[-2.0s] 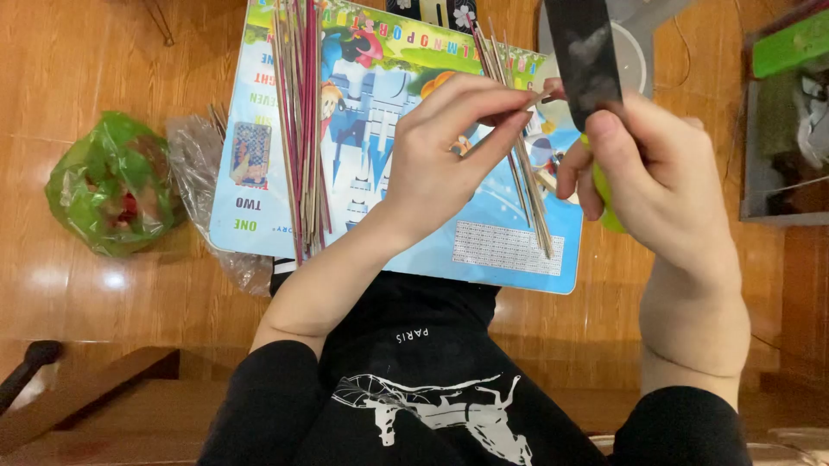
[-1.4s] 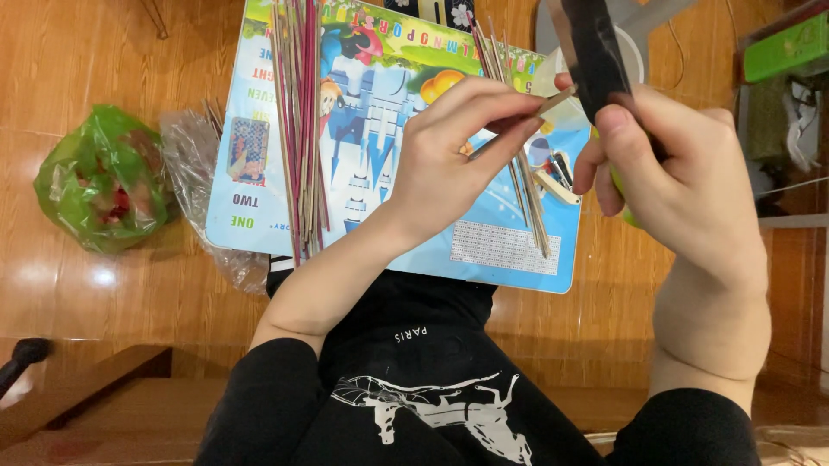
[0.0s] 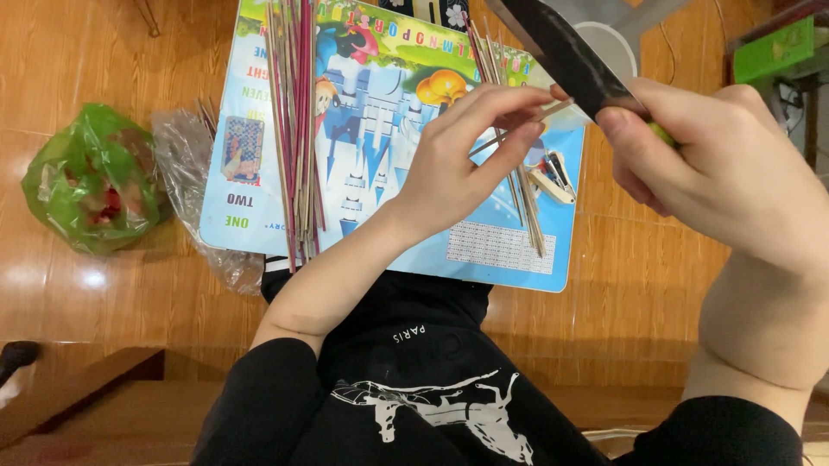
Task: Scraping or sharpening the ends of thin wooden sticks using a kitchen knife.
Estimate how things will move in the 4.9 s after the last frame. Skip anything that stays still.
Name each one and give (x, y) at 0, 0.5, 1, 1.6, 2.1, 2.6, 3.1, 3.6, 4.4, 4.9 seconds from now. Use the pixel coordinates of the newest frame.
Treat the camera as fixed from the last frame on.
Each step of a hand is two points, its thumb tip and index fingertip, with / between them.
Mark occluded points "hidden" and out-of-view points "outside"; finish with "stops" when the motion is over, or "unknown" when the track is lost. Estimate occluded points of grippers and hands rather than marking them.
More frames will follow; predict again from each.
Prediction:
kitchen knife with green handle: (619, 106) (619, 105) (610, 100) (607, 90) (642, 50) (622, 61) (607, 43) (633, 72) (670, 62) (567, 100)
thin plain wooden stick: (539, 118) (541, 116) (543, 116) (517, 125) (524, 99) (517, 101) (500, 87) (502, 104) (525, 97) (520, 117)
left hand: (533, 129)/(538, 105) (530, 133)/(524, 124) (527, 138)/(521, 129) (460, 167)/(459, 160) (469, 146)/(460, 153) (470, 146)/(460, 155) (458, 139)/(455, 145) (457, 146)/(455, 150) (460, 135)/(457, 138) (459, 142)/(462, 135)
right hand: (608, 120)/(606, 138) (608, 117)/(611, 142) (610, 116)/(618, 138) (612, 106)/(616, 116) (637, 72)/outside (622, 105)/outside (624, 83)/outside (640, 117)/outside (659, 106)/outside (591, 142)/(574, 47)

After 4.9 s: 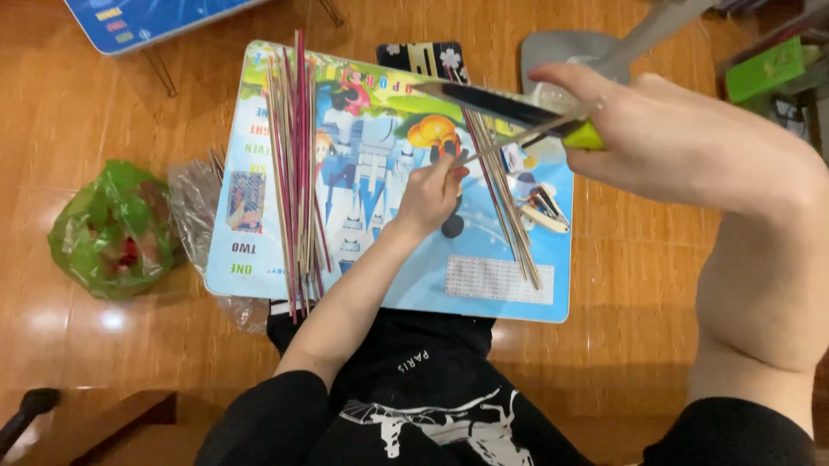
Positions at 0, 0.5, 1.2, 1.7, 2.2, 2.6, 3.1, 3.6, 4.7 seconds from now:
kitchen knife with green handle: (549, 123) (465, 115) (470, 201) (574, 273) (496, 236) (513, 213) (508, 229) (493, 237) (588, 100)
thin plain wooden stick: (513, 140) (464, 98) (298, 149) (477, 164) hidden hidden hidden hidden hidden
left hand: (457, 167)/(459, 160) (459, 134)/(435, 99) (116, 252)/(149, 198) (443, 98)/(423, 109) (319, 183)/(316, 173) (317, 182)/(298, 165) (315, 176)/(301, 168) (316, 172)/(306, 175) (466, 184)/(454, 145)
right hand: (574, 160)/(552, 75) (477, 139)/(478, 71) (472, 204)/(495, 153) (557, 276)/(589, 244) (488, 241)/(502, 210) (503, 216)/(524, 184) (499, 238)/(520, 203) (486, 246)/(504, 210) (535, 103)/(610, 40)

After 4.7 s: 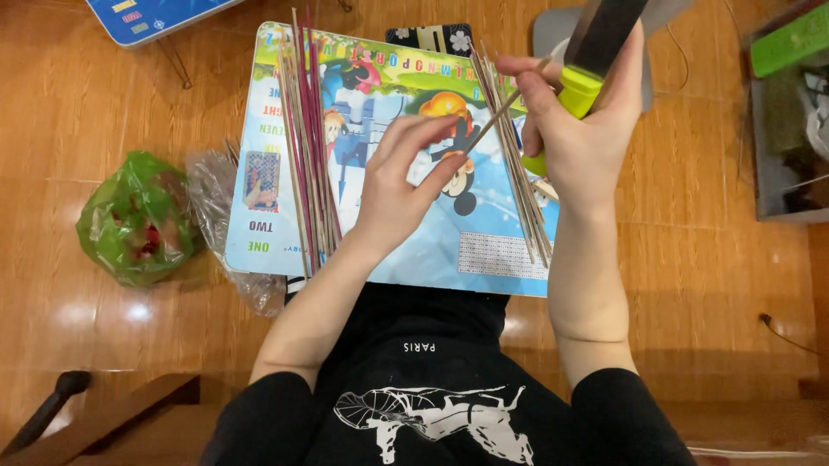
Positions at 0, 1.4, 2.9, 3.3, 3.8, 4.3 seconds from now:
kitchen knife with green handle: (589, 65) (572, 106) (560, 111) (556, 111) (556, 111) (565, 104)
thin plain wooden stick: (500, 111) (521, 113) (514, 112) (514, 113) (513, 114) (519, 109)
left hand: (460, 161)/(447, 119) (503, 141)/(510, 115) (491, 136)/(503, 105) (489, 139)/(499, 106) (491, 139)/(499, 107) (496, 130)/(501, 106)
right hand: (531, 71)/outside (567, 113)/(540, 116) (550, 122)/(568, 159) (550, 121)/(568, 164) (555, 119)/(564, 163) (561, 117)/(582, 156)

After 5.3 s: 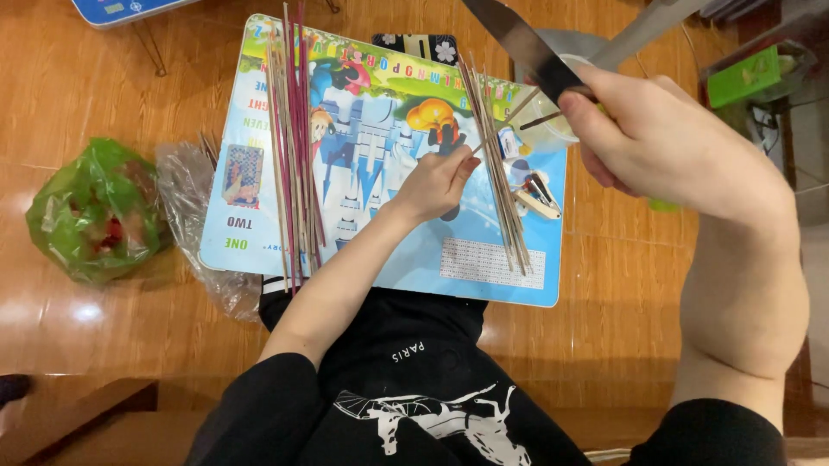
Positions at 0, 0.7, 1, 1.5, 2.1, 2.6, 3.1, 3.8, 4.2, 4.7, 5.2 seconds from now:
kitchen knife with green handle: (570, 91) (567, 106) (594, 87) (591, 97) (556, 87) (549, 73) (548, 68) (545, 77) (503, 114) (470, 148) (500, 191)
thin plain wooden stick: (505, 122) (498, 128) (503, 121) (500, 123) (486, 125) (480, 119) (481, 122) (487, 107) (488, 109) (471, 110) (474, 133)
left hand: (475, 163)/(468, 166) (459, 173)/(451, 155) (459, 166)/(457, 164) (448, 161)/(452, 148) (434, 175)/(438, 154) (436, 168)/(443, 146) (441, 175)/(443, 161) (433, 172)/(436, 149) (437, 173)/(434, 145) (471, 111)/(465, 96) (472, 135)/(466, 117)
right hand: (564, 110)/(570, 132) (564, 119)/(578, 143) (588, 110)/(571, 96) (560, 120)/(538, 68) (547, 105)/(542, 93) (556, 91)/(544, 35) (564, 103)/(553, 9) (561, 107)/(533, 28) (506, 132)/(494, 80) (475, 160)/(473, 118) (427, 162)/(423, 147)

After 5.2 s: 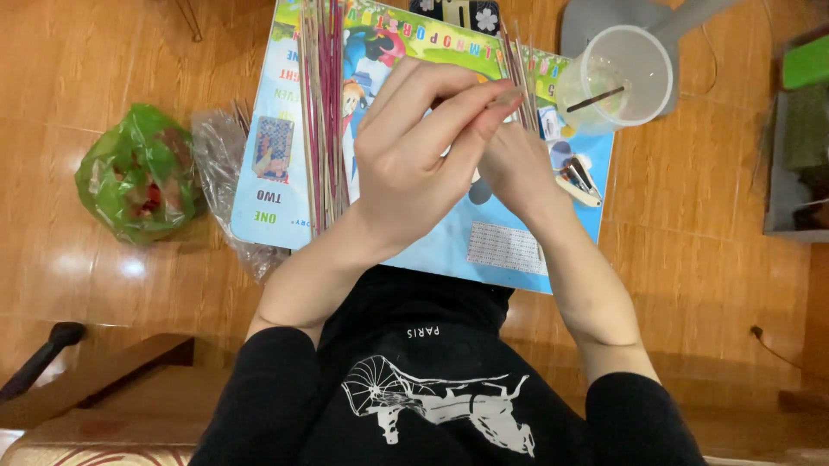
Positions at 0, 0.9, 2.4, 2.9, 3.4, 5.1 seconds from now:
kitchen knife with green handle: (535, 165) (575, 228) (501, 164) (533, 115) (505, 144) (603, 106)
thin plain wooden stick: (505, 100) (507, 157) hidden hidden hidden hidden
thin red-dyed wooden stick: hidden hidden (406, 110) (490, 139) (485, 115) (545, 120)
left hand: (503, 101)/(497, 80) (494, 79)/(461, 60) (398, 150)/(403, 138) (451, 138)/(458, 119) (501, 43)/(513, 17) (425, 86)/(427, 95)
right hand: (457, 132)/(454, 116) (560, 232)/(580, 208) (485, 171)/(504, 139) (499, 123)/(530, 79) (476, 161)/(520, 81) (554, 108)/(583, 80)

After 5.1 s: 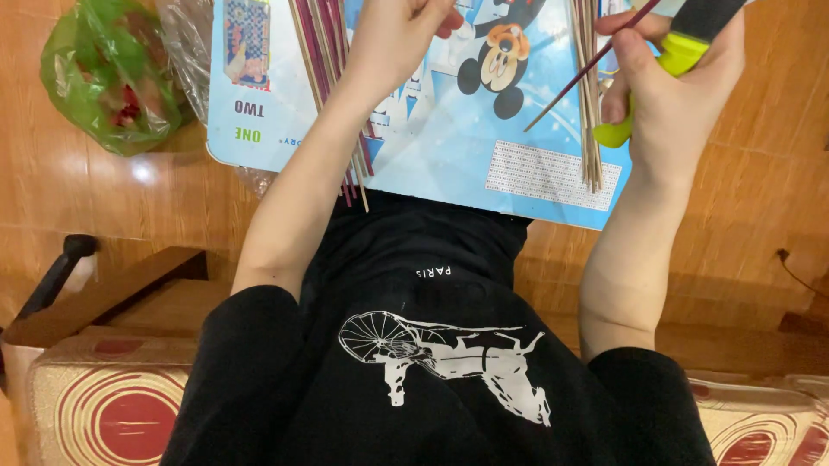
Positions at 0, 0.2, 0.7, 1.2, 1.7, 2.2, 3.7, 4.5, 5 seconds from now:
kitchen knife with green handle: (697, 28) (707, 23) (806, 35) outside (628, 43) (730, 36) outside outside outside
thin red-dyed wooden stick: (609, 47) (616, 43) (646, 7) outside (525, 42) (641, 28) outside outside outside
left hand: outside/(453, 5) outside (478, 108)/(499, 94) (399, 24)/outside (536, 71)/(504, 44) (653, 55)/(580, 60) (698, 0)/(611, 32) (538, 67)/(573, 10) (538, 42)/outside
right hand: (625, 30)/outside (643, 24)/outside outside outside (640, 47)/(582, 8) (768, 15)/outside outside/(736, 72) outside outside

